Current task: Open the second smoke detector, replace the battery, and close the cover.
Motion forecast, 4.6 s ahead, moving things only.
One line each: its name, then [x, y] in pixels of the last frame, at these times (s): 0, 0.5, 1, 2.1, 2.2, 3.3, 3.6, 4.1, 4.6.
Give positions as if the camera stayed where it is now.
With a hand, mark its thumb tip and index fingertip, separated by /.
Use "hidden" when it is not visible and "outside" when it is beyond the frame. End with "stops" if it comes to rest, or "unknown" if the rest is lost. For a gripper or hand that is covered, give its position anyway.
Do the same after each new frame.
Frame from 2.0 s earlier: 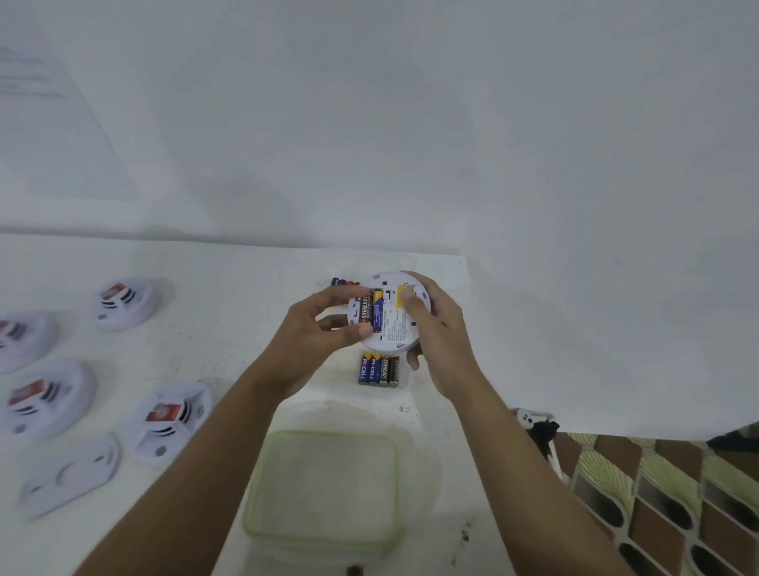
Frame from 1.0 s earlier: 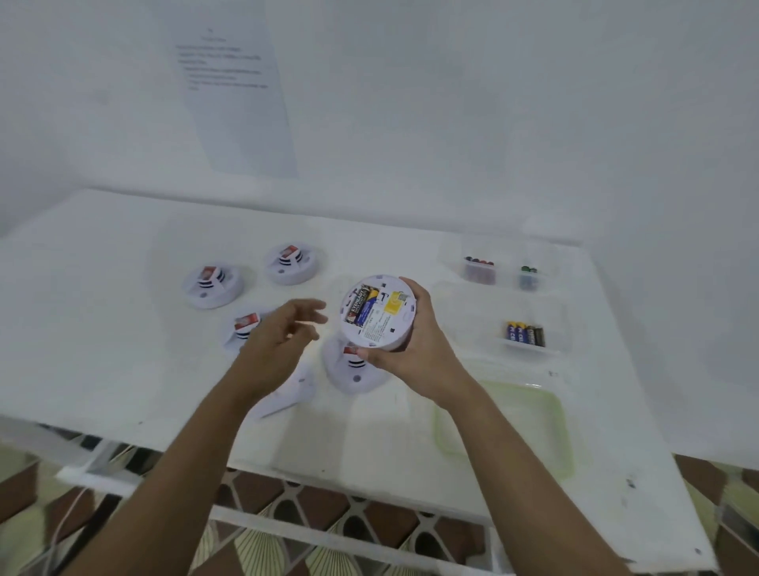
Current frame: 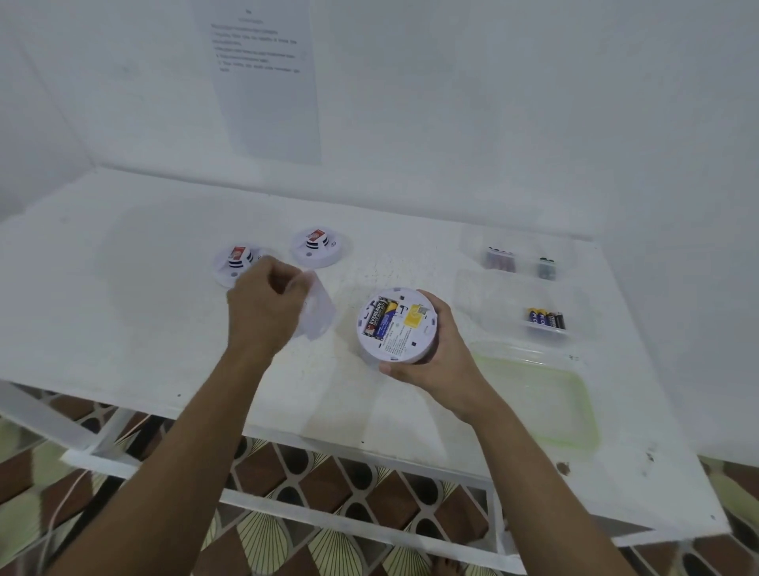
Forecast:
white oblong cover plate: [312, 305] [366, 315] [369, 316] [375, 316] [378, 318] [381, 326] stops
black AA battery: [376, 316] [360, 313] hidden hidden hidden hidden hidden hidden hidden
left hand: [306, 272]/[301, 279] [342, 296]/[353, 284] [349, 322]/[379, 294] [386, 336]/[376, 288] [388, 337]/[378, 288] [390, 345]/[383, 294] [390, 346]/[379, 295] [386, 349]/[380, 301] [385, 347]/[393, 295]
right hand: [386, 374]/[407, 304] [375, 367]/[387, 291] [385, 363]/[387, 291] [390, 371]/[386, 295] [390, 372]/[386, 295] [386, 376]/[382, 300] stops

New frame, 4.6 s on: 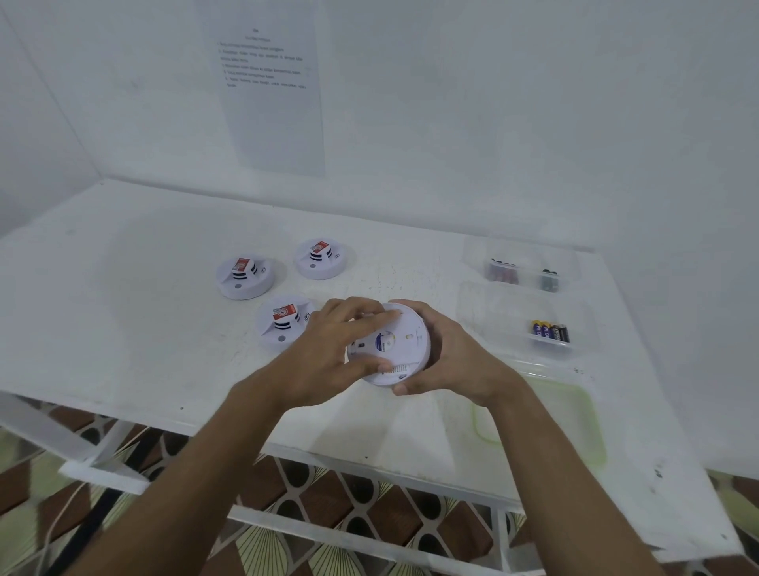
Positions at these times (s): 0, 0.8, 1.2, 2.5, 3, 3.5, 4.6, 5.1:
white round smoke detector: [391, 343] [381, 312] [380, 309] [358, 316] [372, 316] [405, 300] [462, 273] [444, 269]
left hand: [389, 361]/[398, 309] [353, 310]/[351, 282] [382, 328]/[361, 275] [365, 342]/[345, 282] [346, 313]/[350, 277] [372, 294]/[377, 273] [434, 265]/[432, 249] [418, 263]/[418, 246]
right hand: [396, 392]/[384, 310] [420, 305]/[398, 289] [408, 304]/[404, 276] [378, 318]/[385, 280] [392, 315]/[398, 281] [426, 300]/[431, 265] [481, 271]/[477, 244] [462, 269]/[459, 244]

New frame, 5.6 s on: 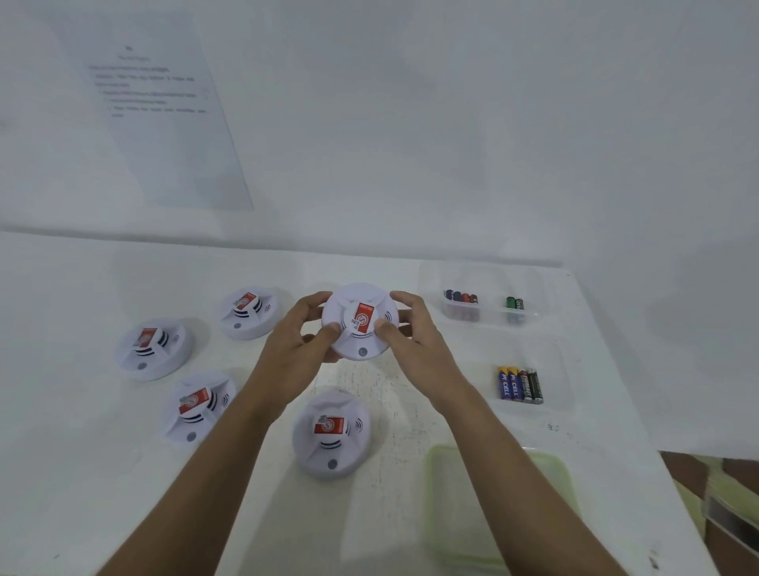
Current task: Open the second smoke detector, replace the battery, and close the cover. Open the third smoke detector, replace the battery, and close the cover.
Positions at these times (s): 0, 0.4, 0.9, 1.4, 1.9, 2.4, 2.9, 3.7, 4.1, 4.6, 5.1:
white round smoke detector: [199, 407] [199, 407] [199, 407] [199, 407] [199, 407] [199, 407] [199, 407] [186, 425] [161, 443] [152, 453] [154, 479]
white oblong cover plate: hidden hidden hidden hidden hidden hidden hidden hidden [129, 453] [130, 457] [132, 488]
left hand: [336, 321]/[335, 295] [331, 319]/[317, 292] [331, 310]/[333, 300] [325, 313]/[330, 313] [320, 307]/[319, 295] [242, 375]/[247, 351] [116, 439]/[109, 423] [106, 448]/[111, 419] [117, 443]/[142, 420] [90, 450]/[111, 405] [112, 551]/[127, 441]
right hand: [379, 317]/[388, 291] [367, 320]/[379, 299] [352, 314]/[374, 306] [358, 311]/[376, 305] [362, 320]/[380, 298] [288, 364]/[286, 330] [184, 442]/[198, 372] [142, 464]/[168, 386] [123, 490]/[176, 397] [133, 543]/[153, 398] [164, 555]/[141, 429]

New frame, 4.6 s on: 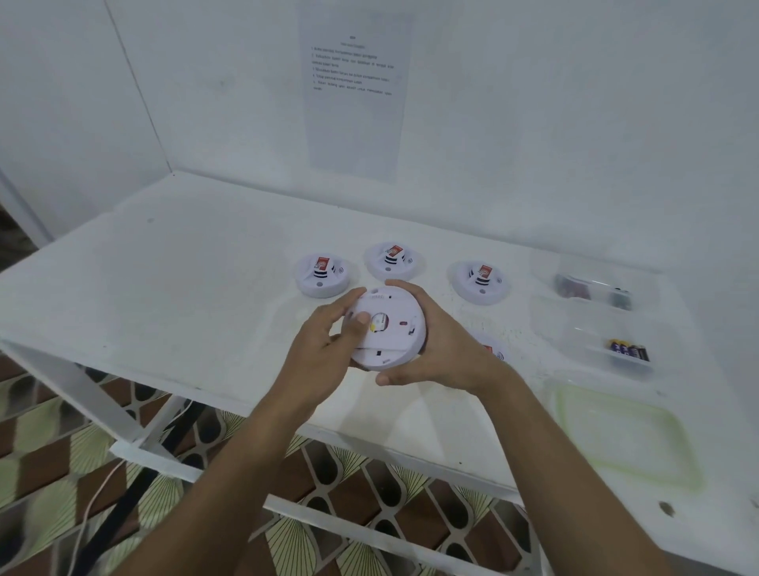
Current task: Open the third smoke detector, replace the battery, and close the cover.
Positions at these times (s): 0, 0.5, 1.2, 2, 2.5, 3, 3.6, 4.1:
white round smoke detector: [385, 327] [398, 340] [404, 356] [413, 340] [384, 345] [394, 333] [404, 345] [470, 347]
white oblong cover plate: [379, 323] [390, 338] [394, 352] [340, 347] hidden hidden hidden [332, 350]
red AA battery: hidden hidden hidden [431, 343] [390, 364] [379, 348] [380, 351] [449, 350]
red AA battery: hidden hidden hidden [421, 340] [385, 354] [386, 341] [389, 349] [458, 348]
left hand: [365, 308]/[365, 286] [395, 369]/[393, 306] [401, 386]/[394, 329] [355, 352]/[347, 326] [362, 314]/[376, 317] [368, 324]/[358, 306] [376, 331]/[380, 329] [441, 327]/[452, 331]
right hand: [380, 381]/[384, 290] [403, 393]/[387, 306] [407, 402]/[393, 319] [400, 383]/[418, 312] [399, 336]/[398, 316] [414, 329]/[414, 326] [411, 324]/[408, 316] [483, 327]/[479, 317]

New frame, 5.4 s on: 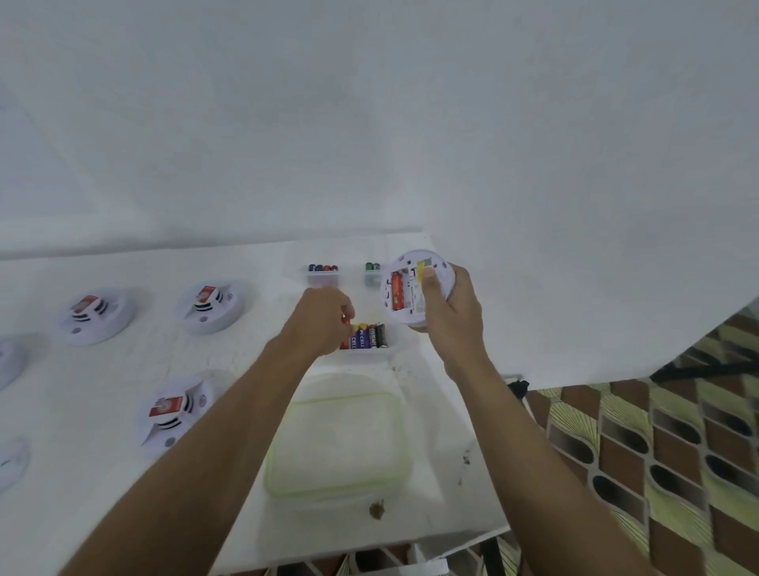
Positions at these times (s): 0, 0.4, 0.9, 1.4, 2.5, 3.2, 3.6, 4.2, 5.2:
white round smoke detector: [416, 289] [413, 287] [397, 287] [390, 289] [401, 284] [414, 274] [428, 258] stops
red AA battery: [397, 290] [393, 290] [376, 295] [368, 298] [333, 338] stops
green AA battery: [369, 272] [369, 272] [369, 272] [369, 272] [369, 272] [369, 272] [369, 272] hidden [415, 258]
left hand: [351, 324]/[348, 314] [352, 321]/[344, 309] [367, 310]/[380, 287] [366, 316]/[373, 313] [341, 316]/[328, 329] [343, 274]/[341, 285] [371, 255]/[369, 251] [367, 248]/[374, 246] [416, 240]/[412, 241]
right hand: [432, 269]/[433, 263] [425, 269]/[426, 262] [406, 269]/[405, 262] [397, 268]/[390, 264] [415, 265]/[409, 259] [426, 255]/[423, 250] [441, 242]/[440, 236] [442, 241]/[442, 236] [439, 234]/[434, 235]

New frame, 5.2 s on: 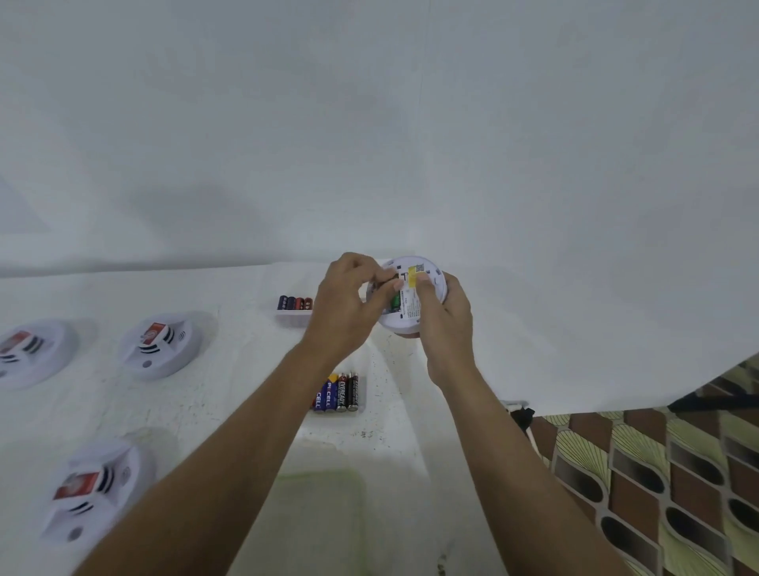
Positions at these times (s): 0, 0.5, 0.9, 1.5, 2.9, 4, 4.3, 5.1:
white round smoke detector: [409, 295] [422, 293] [421, 297] [402, 300] [49, 424] outside outside outside
green AA battery: [395, 302] [410, 292] [408, 295] [388, 299] [9, 438] outside outside hidden
green and black AA battery: [356, 305] [356, 305] [358, 297] [344, 261] outside outside outside outside
left hand: [395, 282]/[391, 281] [357, 260]/[366, 266] [358, 302]/[358, 296] [339, 261]/[347, 247] outside/[8, 416] outside outside outside
right hand: [424, 275]/[419, 273] [439, 276]/[434, 273] [437, 280]/[433, 277] [418, 282]/[417, 278] [55, 410]/[77, 353] outside outside outside

